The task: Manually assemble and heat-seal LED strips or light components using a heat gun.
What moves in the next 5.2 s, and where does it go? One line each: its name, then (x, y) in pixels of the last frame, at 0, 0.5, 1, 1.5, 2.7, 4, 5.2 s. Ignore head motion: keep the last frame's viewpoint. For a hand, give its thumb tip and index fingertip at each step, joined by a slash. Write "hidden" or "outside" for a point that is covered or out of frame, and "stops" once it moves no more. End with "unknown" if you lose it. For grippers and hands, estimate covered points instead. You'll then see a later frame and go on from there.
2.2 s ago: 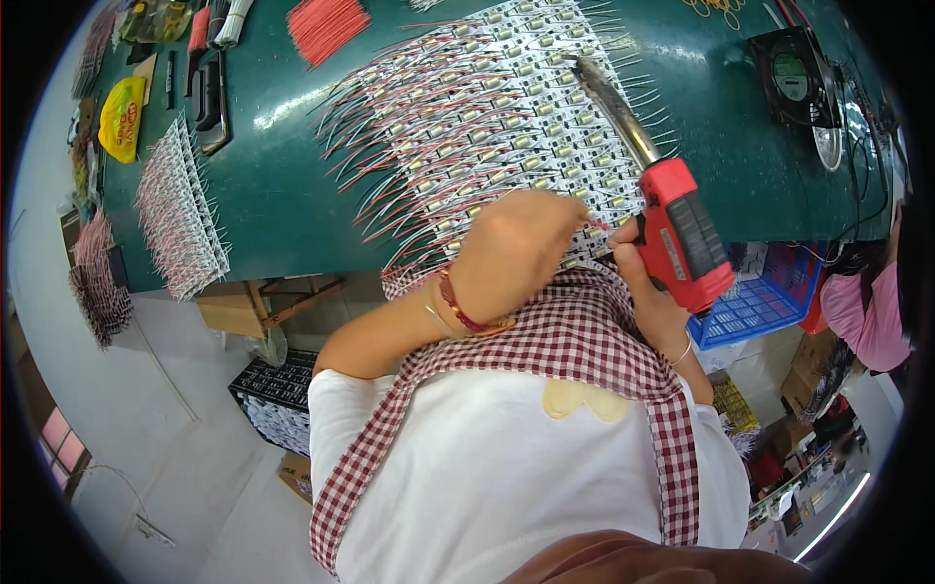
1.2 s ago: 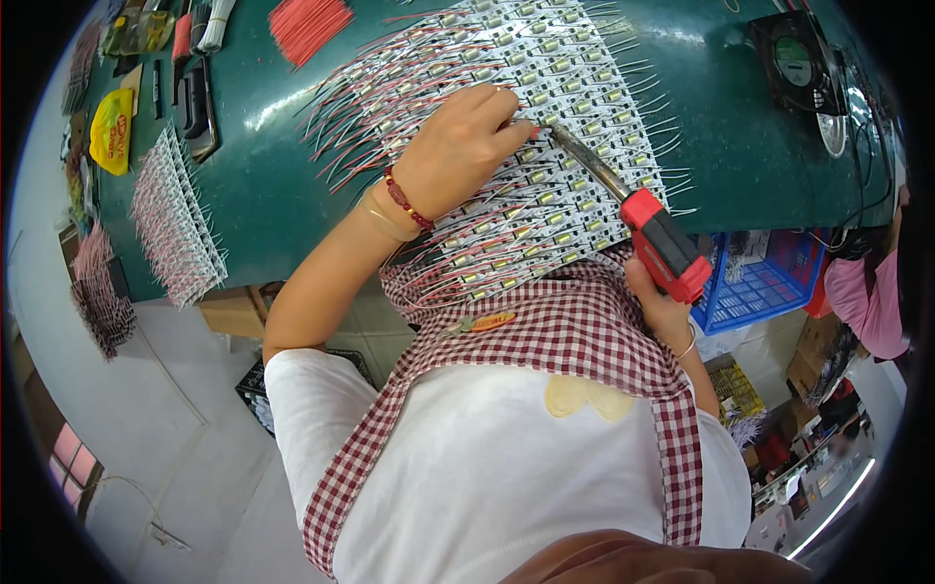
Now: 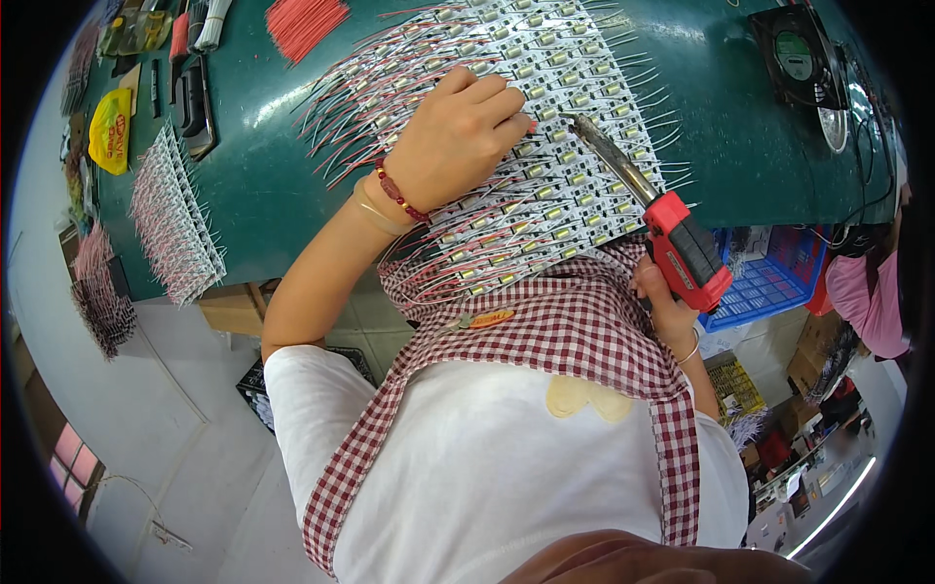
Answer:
red and black soldering gun: (673, 234) (663, 250) (662, 254) (656, 249) (664, 272) (671, 276) (676, 281)
small bunch of red wires: (529, 127) (539, 148) (539, 148) (540, 148) (551, 169) stops
left hand: (503, 132)/(534, 124) (512, 154)/(541, 144) (514, 156)/(540, 147) (516, 158)/(525, 149) (524, 179)/(554, 168) (528, 176)/(552, 167) (518, 181)/(538, 170)
right hand: (636, 272)/(639, 258) (628, 282)/(635, 265) (625, 285)/(634, 271) (627, 282)/(634, 268) (629, 305)/(636, 293) (635, 306)/(639, 296) (636, 314)/(645, 299)

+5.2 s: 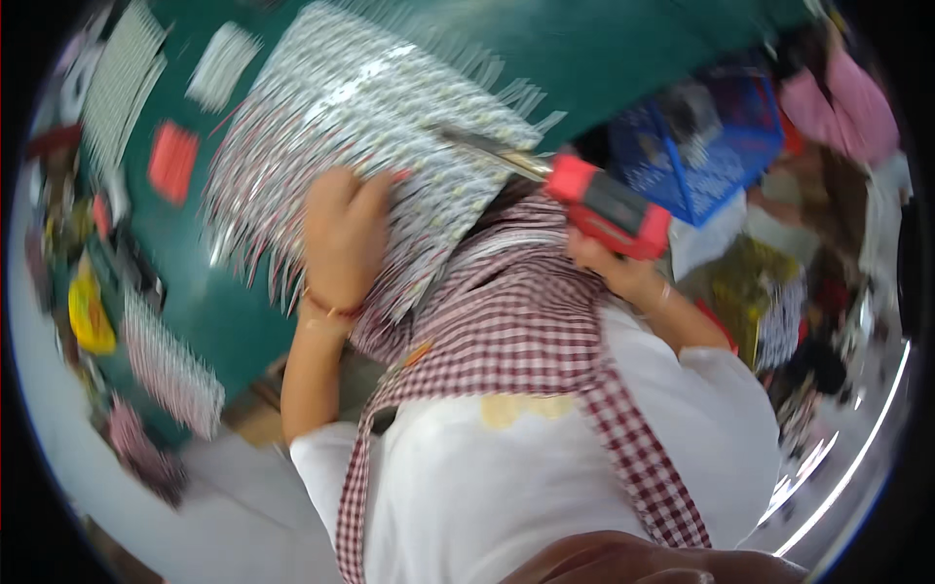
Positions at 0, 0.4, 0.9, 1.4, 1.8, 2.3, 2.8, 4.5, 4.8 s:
red and black soldering gun: (593, 197) (582, 195) (583, 195) (587, 213) (593, 214) (606, 206) (597, 176) (594, 213) (593, 219)
small bunch of red wires: (399, 177) (406, 171) (404, 175) (416, 181) (415, 181) (415, 180) hidden (434, 192) (432, 191)
left hand: (378, 198)/(385, 178) (394, 187)/(400, 171) (388, 190)/(399, 172) (405, 201)/(413, 183) (402, 202)/(412, 184) (404, 196)/(412, 182) (392, 210)/(396, 191) (421, 208)/(429, 196) (422, 208)/(430, 193)
right hand: (568, 253)/(572, 234) (572, 244)/(567, 238) (570, 242)/(572, 238) (579, 251)/(581, 249) (579, 259)/(575, 245) (585, 255)/(582, 246) (591, 224)/(577, 224) (587, 258)/(586, 249) (582, 262)/(584, 255)

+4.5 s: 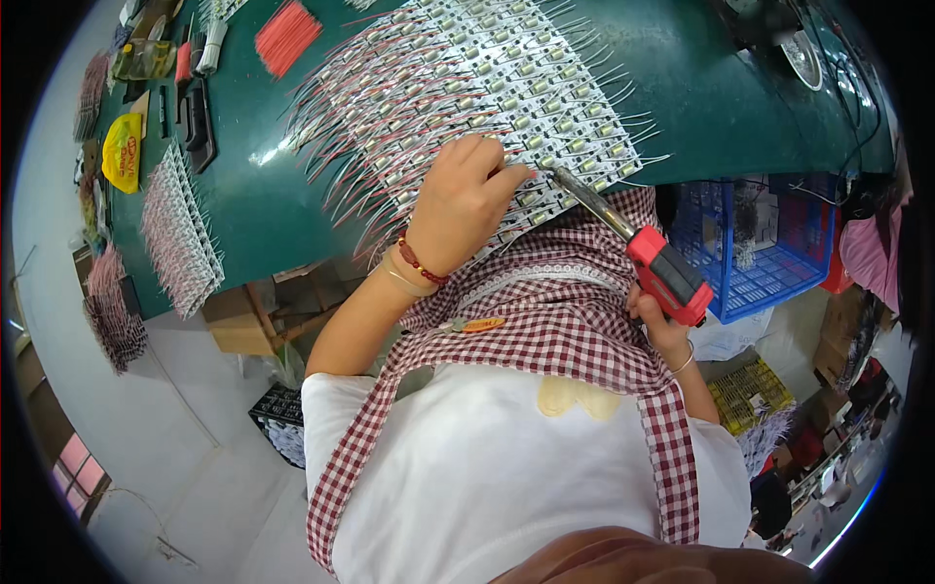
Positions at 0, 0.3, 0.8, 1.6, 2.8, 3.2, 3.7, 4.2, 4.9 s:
red and black soldering gun: (656, 261) (653, 266) (655, 267) (669, 270) (672, 267) (657, 264) (669, 269) (678, 278) (673, 289)
left hand: (512, 183)/(526, 174) (513, 183)/(529, 172) (511, 179)/(530, 173) (509, 187)/(521, 177) (505, 183)/(529, 171) (506, 184)/(528, 171) (508, 186)/(528, 172) (520, 205)/(543, 193) (522, 201)/(543, 191)
right hand: (636, 298)/(634, 292) (629, 301)/(630, 297) (625, 303)/(628, 294) (639, 308)/(637, 298) (642, 304)/(637, 295) (631, 301)/(629, 289) (639, 304)/(638, 290) (645, 314)/(641, 308) (640, 325)/(639, 312)

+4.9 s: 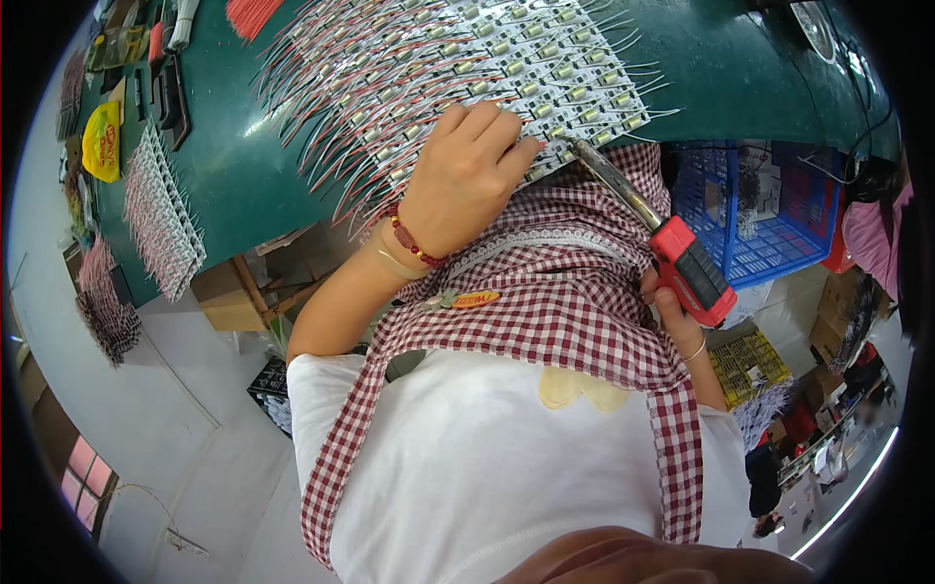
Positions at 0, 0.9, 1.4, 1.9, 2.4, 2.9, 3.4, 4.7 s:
red and black soldering gun: (679, 255) (683, 253) (674, 267) (672, 269) (679, 269) (691, 269) (708, 271) (798, 141)
left hand: (516, 156)/(540, 145) (516, 164)/(538, 149) (531, 183)/(536, 169) (528, 179)/(550, 164) stops
right hand: (645, 292)/(644, 279) (651, 290)/(646, 282) (649, 302)/(647, 292) (643, 300)/(645, 292) (649, 303)/(648, 293) (665, 305)/(656, 291) (679, 306)/(669, 279) (798, 176)/(762, 132)

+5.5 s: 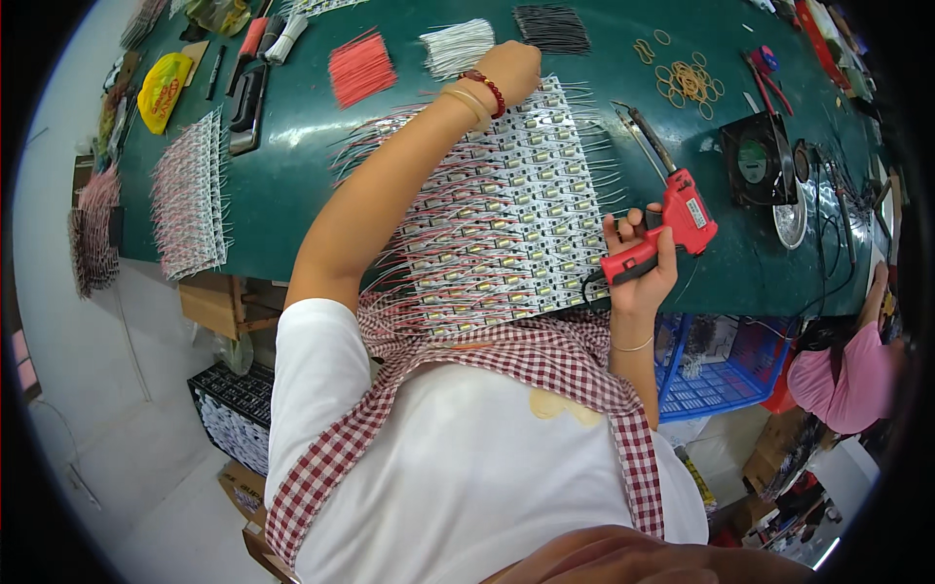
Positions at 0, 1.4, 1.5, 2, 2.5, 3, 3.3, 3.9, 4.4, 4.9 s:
left hand: (534, 76)/(527, 73) (472, 98)/(462, 102) (451, 97)/(447, 100) (526, 106)/(510, 104) (521, 118)/(508, 118) (470, 136)/(460, 142) (539, 146)/(527, 144) (501, 153)/(488, 151) (490, 169)/(475, 175) (556, 171)/(542, 169)

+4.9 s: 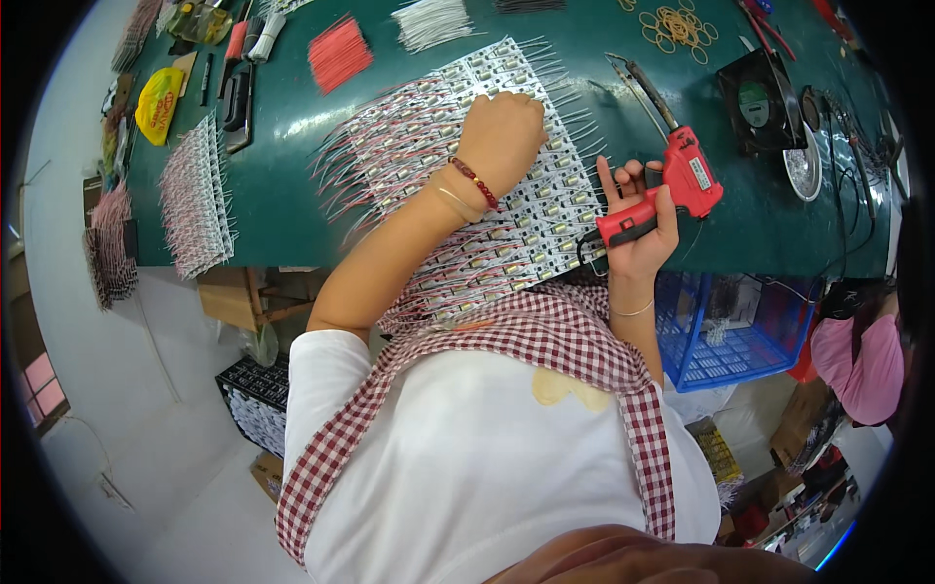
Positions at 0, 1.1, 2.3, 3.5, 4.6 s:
left hand: (543, 131)/(528, 130) (484, 177)/(474, 182) (536, 169)/(521, 170) (496, 190)/(484, 194) (486, 207)/(477, 209)
right hand: (667, 189)/(656, 165) (665, 188)/(653, 166) (646, 188)/(638, 167) (660, 188)/(649, 165) (663, 188)/(651, 164)

